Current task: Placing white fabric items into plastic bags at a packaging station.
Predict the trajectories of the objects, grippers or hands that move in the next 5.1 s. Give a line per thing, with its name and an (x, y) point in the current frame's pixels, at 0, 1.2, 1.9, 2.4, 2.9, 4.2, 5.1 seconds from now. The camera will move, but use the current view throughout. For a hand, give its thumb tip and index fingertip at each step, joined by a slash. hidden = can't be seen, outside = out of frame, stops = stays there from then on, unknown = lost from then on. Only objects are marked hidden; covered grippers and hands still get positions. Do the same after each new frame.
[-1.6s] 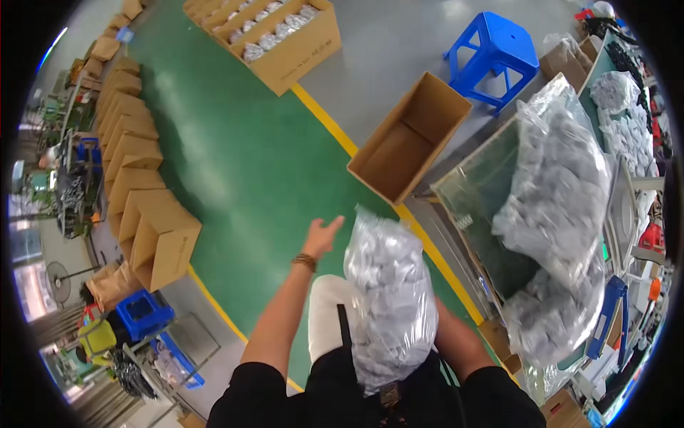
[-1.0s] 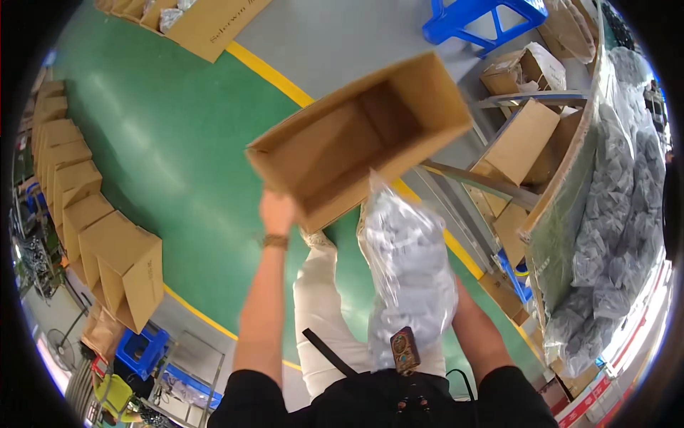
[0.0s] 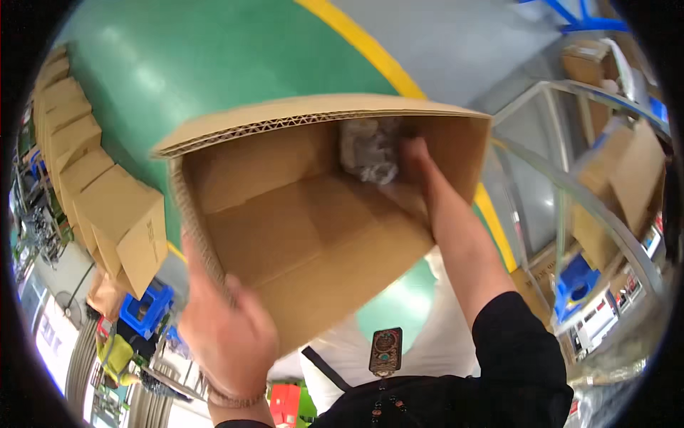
sealed plastic bag of white items: (371, 150) (324, 207) stops
sealed plastic bag of white items: hidden hidden hidden hidden (312, 307) (287, 243) (287, 243)

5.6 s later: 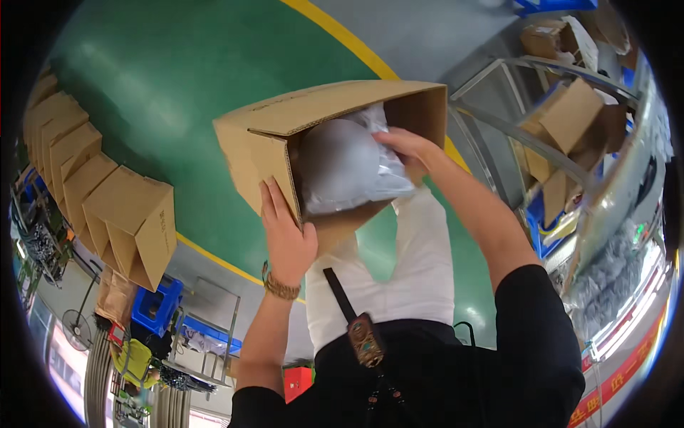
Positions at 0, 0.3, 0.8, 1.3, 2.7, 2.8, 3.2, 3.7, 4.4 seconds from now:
open cardboard box: (326, 160) (324, 136) (316, 132) (339, 123) (517, 206) (489, 213) (440, 196) (342, 156) (384, 139)
sealed plastic bag of white items: (353, 160) (323, 139) (340, 134) (360, 130) stops
sealed plastic bag of white items: (609, 278) hidden hidden hidden (626, 303) (621, 298) (549, 314) (339, 159) (335, 138)
left hand: (299, 224)/(268, 182) (278, 196)/(259, 169) (295, 203)/(263, 177) (337, 192)/(301, 154) (490, 253)/(482, 212) (457, 254)/(439, 220) (377, 252)/(335, 207) (297, 224)/(267, 183) (307, 222)/(279, 184)
right hand: (366, 138)/(359, 139) (319, 126)/(325, 109) (292, 163)/(289, 158) (329, 156)/(331, 150) (634, 337)/(637, 315) (631, 333)/(631, 315) (581, 352)/(578, 341) (345, 143)/(342, 129) (503, 214)/(512, 200)

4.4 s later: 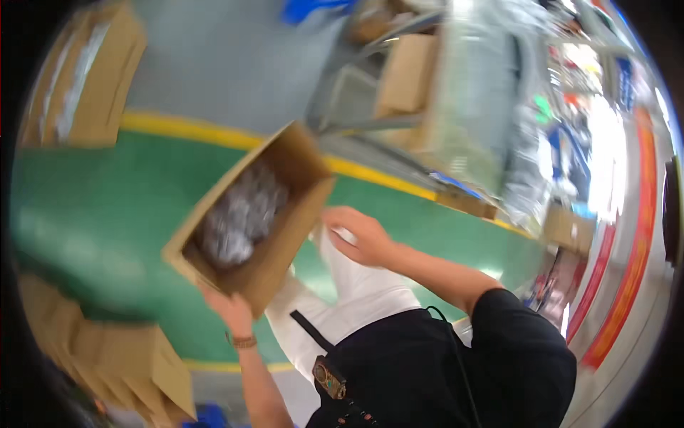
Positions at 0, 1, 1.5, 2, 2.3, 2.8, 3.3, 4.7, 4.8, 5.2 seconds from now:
open cardboard box: (251, 219) (305, 203) (291, 192) (260, 214) (257, 227) (225, 231) (222, 208) (266, 89) stops
sealed plastic bag of white items: (526, 171) (535, 165) (519, 207) (271, 246) (226, 256) (186, 240) (186, 240) (186, 240) (186, 240) hidden
left hand: (232, 298)/(202, 284) (290, 283)/(253, 267) (261, 267)/(230, 251) (238, 296)/(208, 276) (240, 298)/(213, 279) (170, 284)/(163, 279) (171, 271)/(170, 273) unknown
right hand: (334, 236)/(331, 225) (576, 177)/(563, 166) (552, 228)/(536, 212) (284, 226)/(271, 223) (226, 258)/(218, 233) (293, 192)/(294, 179) (284, 158)/(293, 158) (220, 94)/(218, 107) (226, 37)/(224, 50) unknown

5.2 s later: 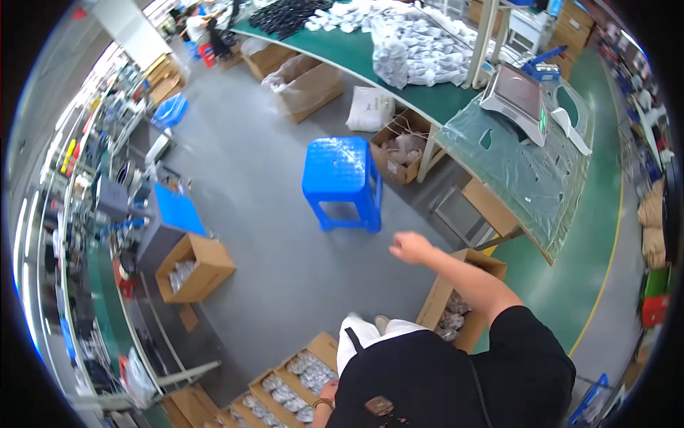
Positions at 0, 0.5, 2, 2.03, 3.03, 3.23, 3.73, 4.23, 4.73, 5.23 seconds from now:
open plastic bag of white items: (393, 59) (384, 49) (527, 144) (528, 142) (544, 150) stops
left hand: (341, 383)/(338, 382) (286, 205)/(285, 206) (513, 140)/(508, 117) (514, 139)/(509, 115) (298, 191)/(302, 193) (267, 193)/(274, 195) (220, 250)/(228, 253) (187, 196)/(189, 197) (212, 137)/(211, 141) (233, 82)/(237, 83)
right hand: (392, 250)/(399, 247) (375, 44)/(398, 42) (564, 120)/(566, 132) (564, 122)/(568, 134) (422, 229)/(420, 229) (388, 223)/(387, 222) (336, 248)/(333, 247) (254, 170)/(253, 173) (220, 137)/(224, 140) (235, 83)/(239, 84)

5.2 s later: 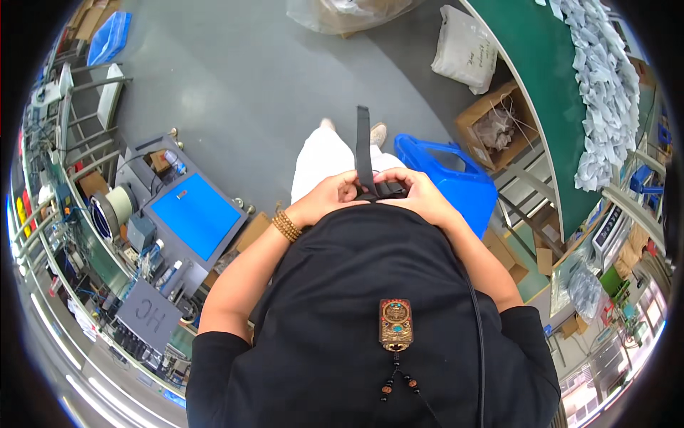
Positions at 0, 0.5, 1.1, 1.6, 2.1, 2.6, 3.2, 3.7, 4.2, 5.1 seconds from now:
left hand: (371, 197)/(376, 188) (410, 39)/(412, 48) outside outside (427, 9)/(421, 9) outside outside outside/(347, 5) (278, 48)/(294, 46) outside
right hand: (379, 199)/(378, 184) (406, 63)/(395, 65) outside/(364, 6) (407, 6)/(388, 17) (430, 22)/(416, 29) outside/(419, 9) (424, 4)/(412, 14) (447, 48)/(437, 51) (468, 233)/(457, 224) (586, 26)/(582, 25)

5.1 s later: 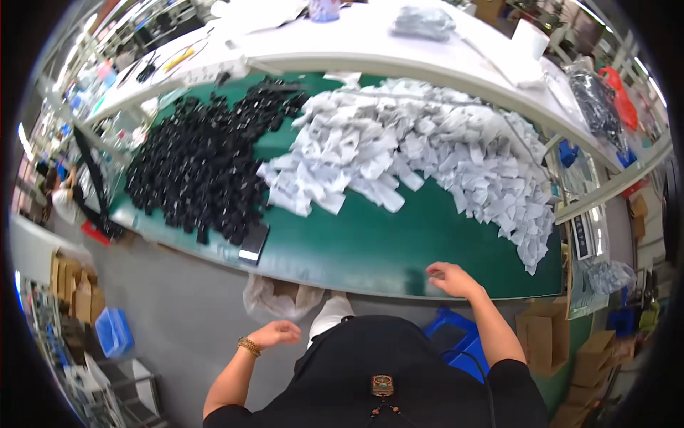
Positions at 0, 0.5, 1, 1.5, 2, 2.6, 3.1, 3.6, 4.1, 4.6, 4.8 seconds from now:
empty clear plastic bag: hidden (484, 27) (464, 124) (434, 212) (416, 230) (426, 228) (411, 234) (377, 247) (352, 254) stops
bunch of white fabric sleeves: (289, 187) (289, 187) (289, 187) (289, 187) (289, 187) (289, 187) (289, 187) (289, 187) (289, 187) (276, 179) (277, 179)
left hand: (296, 342)/(301, 338) (329, 209)/(334, 210) (365, 237)/(366, 232) (401, 208)/(412, 208) (399, 211)/(400, 215) (427, 196)/(431, 191) (372, 225)/(375, 219) (344, 251)/(332, 246) (298, 226)/(289, 225) (280, 188)/(264, 195) (282, 184)/(263, 191)
right hand: (434, 280)/(433, 271) (501, 29)/(510, 25) unknown

